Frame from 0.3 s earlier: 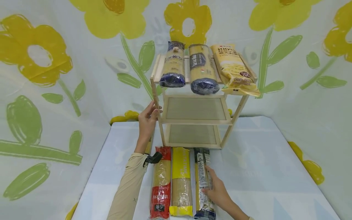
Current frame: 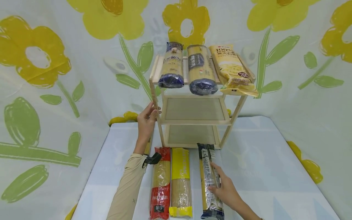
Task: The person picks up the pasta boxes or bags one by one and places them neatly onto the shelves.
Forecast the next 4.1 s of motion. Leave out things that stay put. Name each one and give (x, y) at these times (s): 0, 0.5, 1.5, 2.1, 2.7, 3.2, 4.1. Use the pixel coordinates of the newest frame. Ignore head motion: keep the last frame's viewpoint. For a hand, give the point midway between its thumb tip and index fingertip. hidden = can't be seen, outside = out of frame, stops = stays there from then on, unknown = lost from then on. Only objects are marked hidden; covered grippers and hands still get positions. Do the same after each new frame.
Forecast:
dark-ended spaghetti bag with white text label: (210, 182) (219, 179) (229, 160) (226, 133) (219, 118) (215, 111) (214, 111)
right hand: (208, 176) (217, 175) (228, 153) (226, 128) (219, 107) (216, 102) (214, 106)

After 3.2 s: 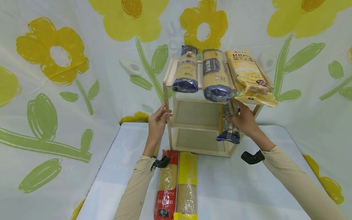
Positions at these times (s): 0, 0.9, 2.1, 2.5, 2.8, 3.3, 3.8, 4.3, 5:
left hand: (166, 108) (165, 108) (168, 113) (175, 133) (182, 150) (191, 174) (196, 188) (197, 186) (190, 184)
right hand: (229, 107) (226, 112) (260, 101) (256, 102) stops

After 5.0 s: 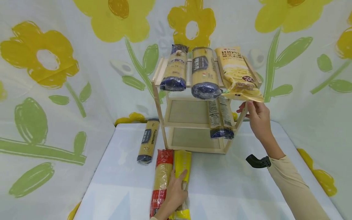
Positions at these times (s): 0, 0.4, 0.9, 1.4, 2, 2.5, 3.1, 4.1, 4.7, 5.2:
yellow spaghetti bag: (181, 185) (183, 184) (184, 182) (187, 175) (188, 149) (192, 131) (196, 118) (198, 112) stops
left hand: (184, 182) (186, 181) (187, 179) (191, 172) (192, 145) (195, 125) (198, 109) (199, 106) (203, 113) (203, 115)

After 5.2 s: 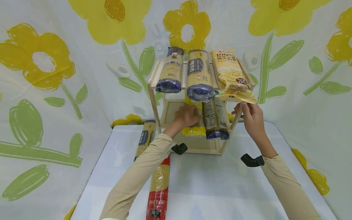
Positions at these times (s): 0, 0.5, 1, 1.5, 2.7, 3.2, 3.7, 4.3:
left hand: (199, 116) (195, 116) (185, 127) (175, 145) (165, 183) (163, 183) (159, 182) (163, 179)

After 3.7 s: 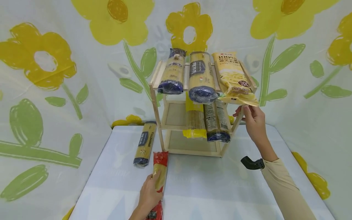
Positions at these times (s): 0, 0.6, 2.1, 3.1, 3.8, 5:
red spaghetti bag: (157, 188) (161, 183) (166, 160) (172, 130) (175, 118) (176, 114)
left hand: (159, 183) (163, 181) (169, 153) (174, 124) (179, 108) (180, 109)

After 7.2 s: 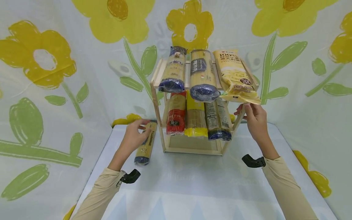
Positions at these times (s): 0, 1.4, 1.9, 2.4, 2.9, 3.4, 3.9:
spaghetti bag with blue label: (146, 143) (146, 141) (147, 141) (147, 141) (146, 142) (142, 147) (139, 160)
left hand: (149, 126) (147, 139) (147, 144) (145, 141) (143, 142) (138, 148) (134, 162)

